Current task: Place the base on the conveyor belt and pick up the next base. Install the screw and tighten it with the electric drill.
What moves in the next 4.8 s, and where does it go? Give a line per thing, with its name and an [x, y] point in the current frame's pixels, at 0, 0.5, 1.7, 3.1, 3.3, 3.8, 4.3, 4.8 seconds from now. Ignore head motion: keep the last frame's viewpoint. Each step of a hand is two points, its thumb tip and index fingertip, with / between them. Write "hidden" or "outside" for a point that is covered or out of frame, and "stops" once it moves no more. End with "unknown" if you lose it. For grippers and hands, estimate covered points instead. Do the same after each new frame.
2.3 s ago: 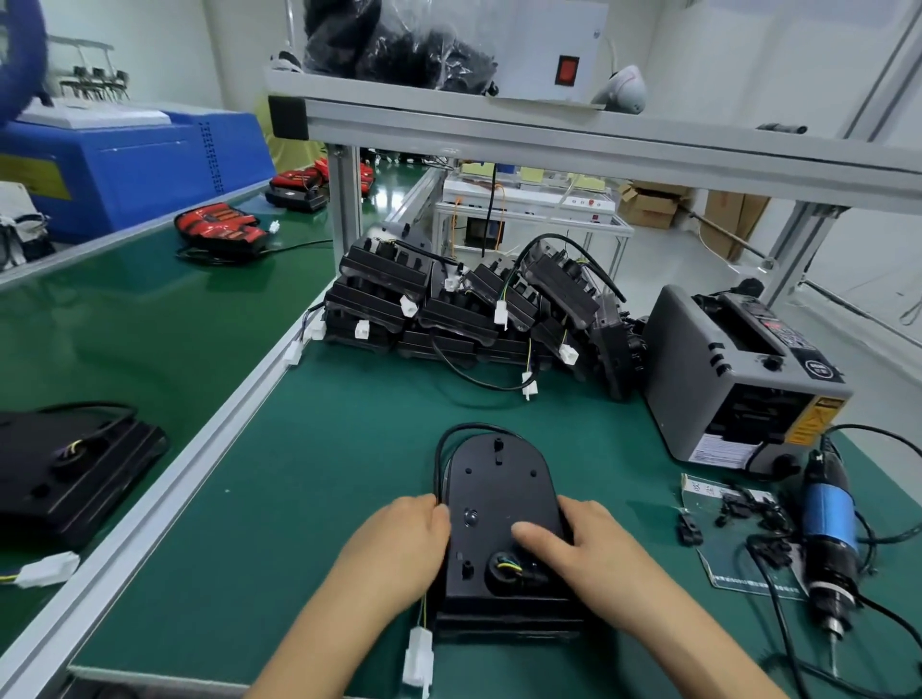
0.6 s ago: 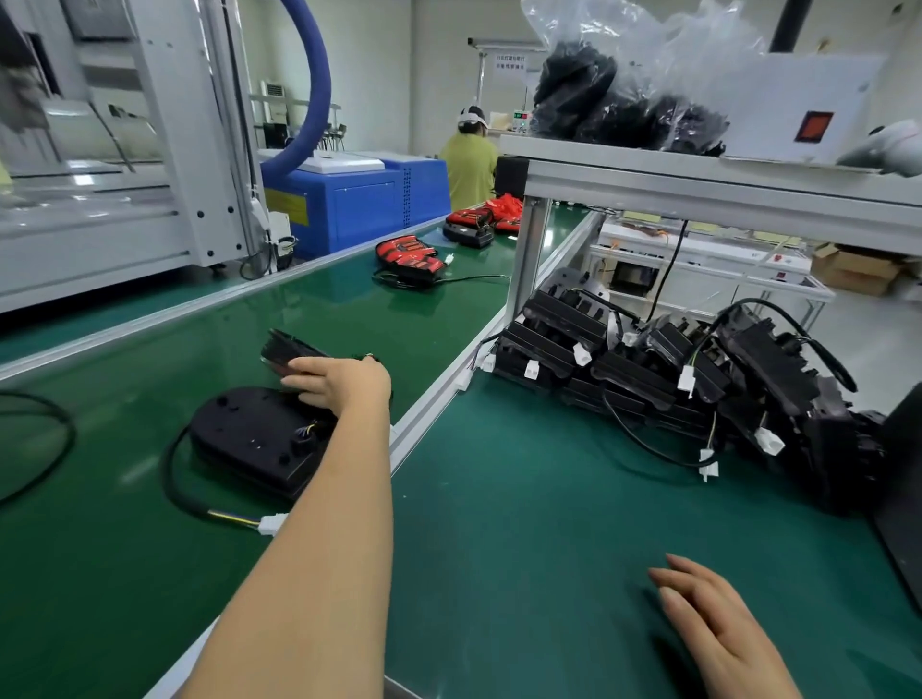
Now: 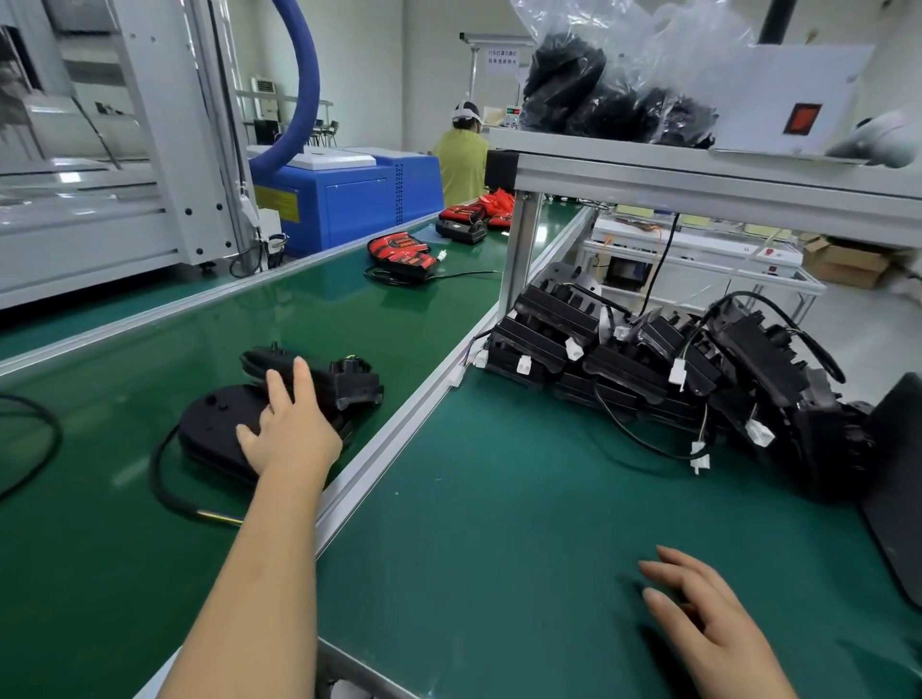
black plastic base with cable: [761, 357] [761, 357] [762, 368] [713, 630] [722, 630] [749, 637] [756, 637] [767, 653]
left hand: [319, 445]/[295, 361] [333, 434]/[291, 370] [599, 425]/[597, 412] [690, 692]/[729, 669] outside/[744, 688] outside outside [792, 687]/[777, 672]
right hand: [640, 601]/[630, 575] [644, 597]/[639, 571] [765, 402]/[788, 354] outside/[728, 686] outside outside [918, 667]/[905, 660] [840, 633]/[833, 631]

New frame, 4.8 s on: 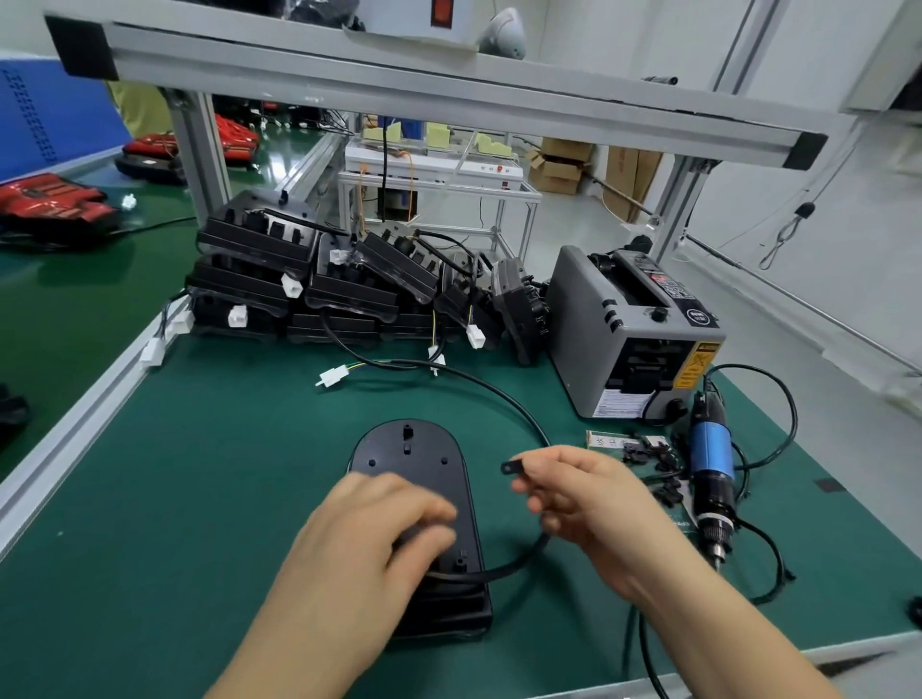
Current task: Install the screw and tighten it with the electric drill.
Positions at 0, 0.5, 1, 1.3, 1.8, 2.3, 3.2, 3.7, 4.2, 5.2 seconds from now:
small black cable clamp: [513, 467] [458, 479] [458, 474] [447, 476] [442, 493] [448, 521] [428, 566] [424, 560] [436, 570] [436, 557]
left hand: [468, 537]/[463, 528] [452, 486]/[459, 481] [451, 480]/[450, 485] [446, 492]/[442, 490] [437, 498]/[427, 510] [442, 519]/[440, 522] [413, 577]/[414, 575] [419, 575]/[416, 575] [433, 563]/[434, 566] [437, 573]/[430, 577]
right hand: [518, 468]/[513, 469] [457, 495]/[449, 479] [465, 476]/[456, 487] [453, 486]/[441, 491] [448, 495]/[449, 513] [448, 519]/[454, 532] [423, 579]/[449, 587] [418, 566]/[455, 546] [434, 566]/[456, 561] [436, 566]/[452, 559]

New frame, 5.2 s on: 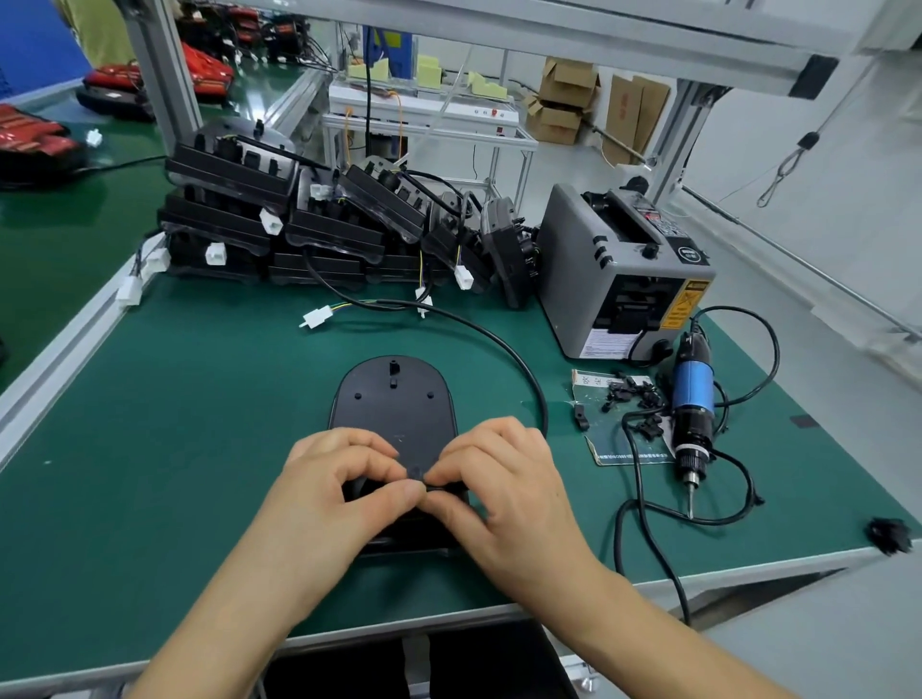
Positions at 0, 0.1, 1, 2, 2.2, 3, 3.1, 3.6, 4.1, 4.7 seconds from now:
small black screw: hidden hidden hidden hidden hidden [532, 384] [473, 400] [416, 471] [413, 476] [411, 478]
right hand: [418, 486]/[435, 481] [417, 489]/[426, 479] [609, 390]/[616, 392] [638, 389]/[626, 390] [629, 382]/[620, 386] [539, 384]/[529, 374] [475, 410]/[472, 395] [418, 478]/[416, 473] [408, 481]/[409, 472] [406, 497]/[415, 484]

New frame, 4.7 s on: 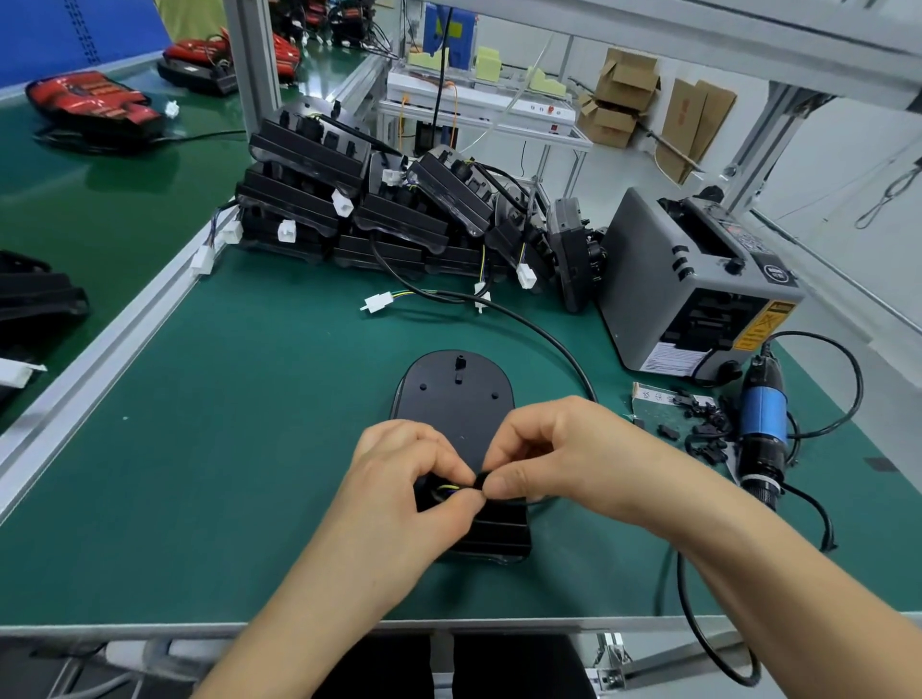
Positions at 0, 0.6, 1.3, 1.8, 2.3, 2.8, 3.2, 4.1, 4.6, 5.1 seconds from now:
left hand: [474, 502]/[476, 500] [461, 503]/[467, 474] [456, 502]/[460, 505] [473, 510]/[465, 487] [496, 511]/[474, 492] [462, 501]/[468, 490] [444, 500]/[464, 487] [444, 496]/[465, 487] [461, 500]/[467, 492] [462, 495]/[456, 476]
right hand: [474, 496]/[486, 484] [472, 485]/[485, 482] [469, 489]/[481, 478] [463, 484]/[473, 466] [474, 485]/[479, 471] [473, 483]/[482, 470] [476, 485]/[479, 474] [485, 491]/[488, 482] [476, 488]/[481, 484] [475, 481]/[478, 479]

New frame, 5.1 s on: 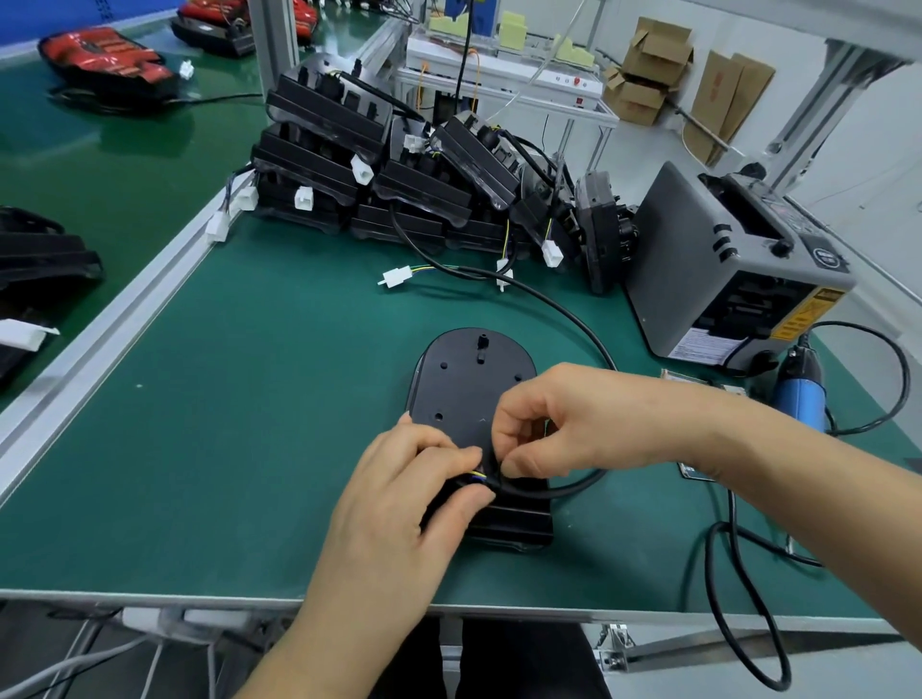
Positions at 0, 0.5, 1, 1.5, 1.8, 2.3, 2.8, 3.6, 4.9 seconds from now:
blue and black electric drill: [800, 405] [800, 405] [800, 405] [800, 405] [800, 405] [800, 405] [803, 423] outside [654, 247]
left hand: [487, 481]/[479, 460] [486, 480]/[480, 463] [525, 492]/[482, 482] [490, 487]/[498, 482] stops
right hand: [498, 466]/[502, 464] [503, 473]/[505, 468] [493, 472]/[503, 464] [490, 473]/[502, 461] [493, 472]/[505, 463] [561, 373]/[577, 391] [746, 400]/[801, 406] outside/[875, 267] [647, 173]/[601, 185]

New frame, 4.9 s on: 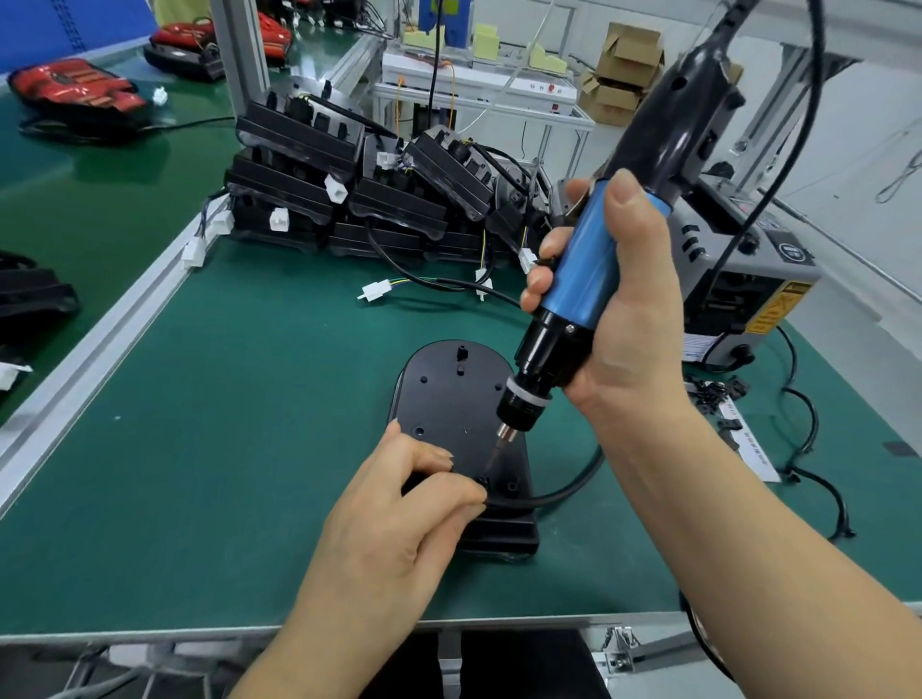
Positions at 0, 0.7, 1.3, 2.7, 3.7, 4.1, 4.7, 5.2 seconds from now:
blue and black electric drill: [602, 259] [589, 263] [565, 267] [895, 302] [792, 387] [804, 389] [814, 398] [814, 398]
left hand: [468, 495]/[476, 490] [472, 494]/[475, 492] [471, 495]/[475, 487] [476, 494]/[485, 475] [481, 494]/[490, 477] [483, 492]/[493, 473] [483, 496]/[493, 479] [484, 498]/[492, 481]
right hand: [599, 185]/[560, 196] [590, 190]/[551, 208] [562, 187]/[529, 208] [886, 243]/[837, 282] [745, 373]/[774, 399] [762, 380]/[805, 385] [733, 303]/[729, 315] [734, 298]/[741, 307]

